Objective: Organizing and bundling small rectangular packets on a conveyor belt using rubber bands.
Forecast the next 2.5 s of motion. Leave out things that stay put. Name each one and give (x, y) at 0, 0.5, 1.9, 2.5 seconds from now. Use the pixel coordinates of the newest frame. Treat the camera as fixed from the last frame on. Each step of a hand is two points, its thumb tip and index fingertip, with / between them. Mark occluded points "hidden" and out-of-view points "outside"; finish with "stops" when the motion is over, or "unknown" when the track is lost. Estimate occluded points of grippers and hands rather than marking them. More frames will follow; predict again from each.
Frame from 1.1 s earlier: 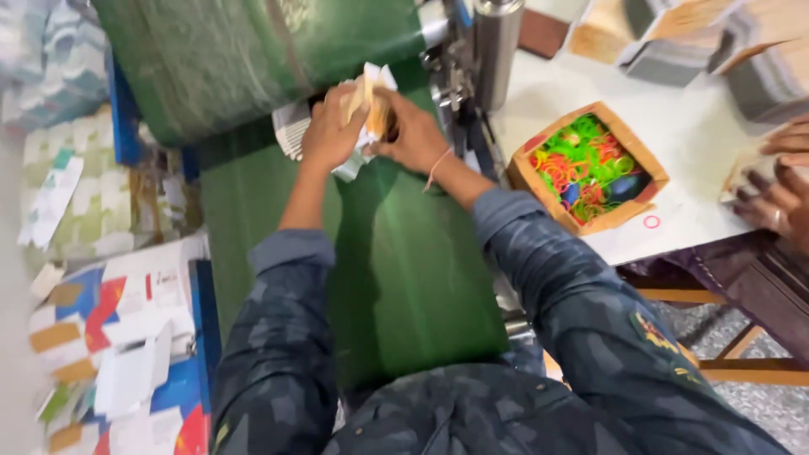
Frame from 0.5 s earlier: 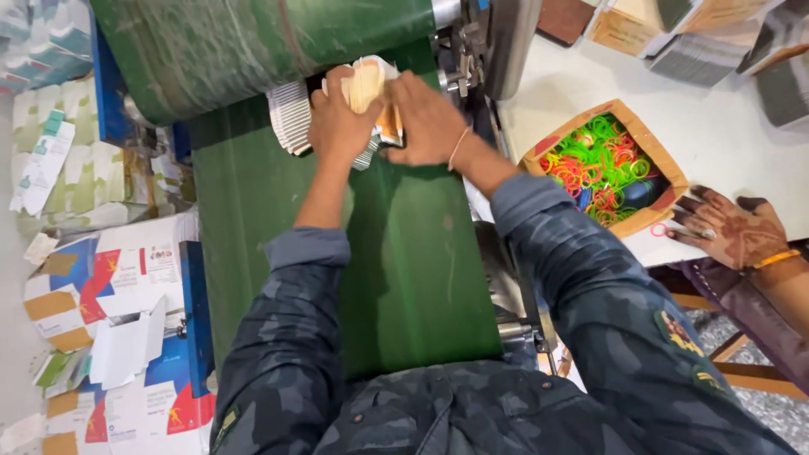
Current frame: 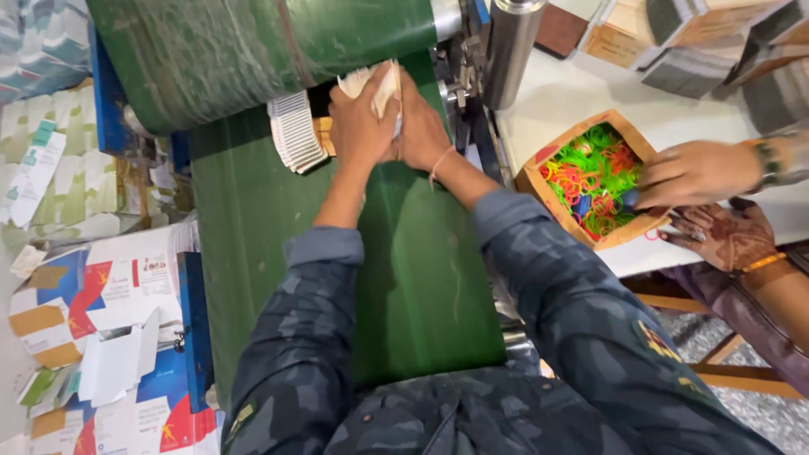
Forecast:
stack of white and orange packets: (379, 96) (386, 106) (399, 189) (786, 155)
left hand: (399, 108)/(385, 69) (402, 118)/(386, 68) (398, 217)/(365, 154) outside
right hand: (368, 151)/(400, 71) (402, 171)/(400, 99) (422, 210)/(413, 161) (763, 163)/outside

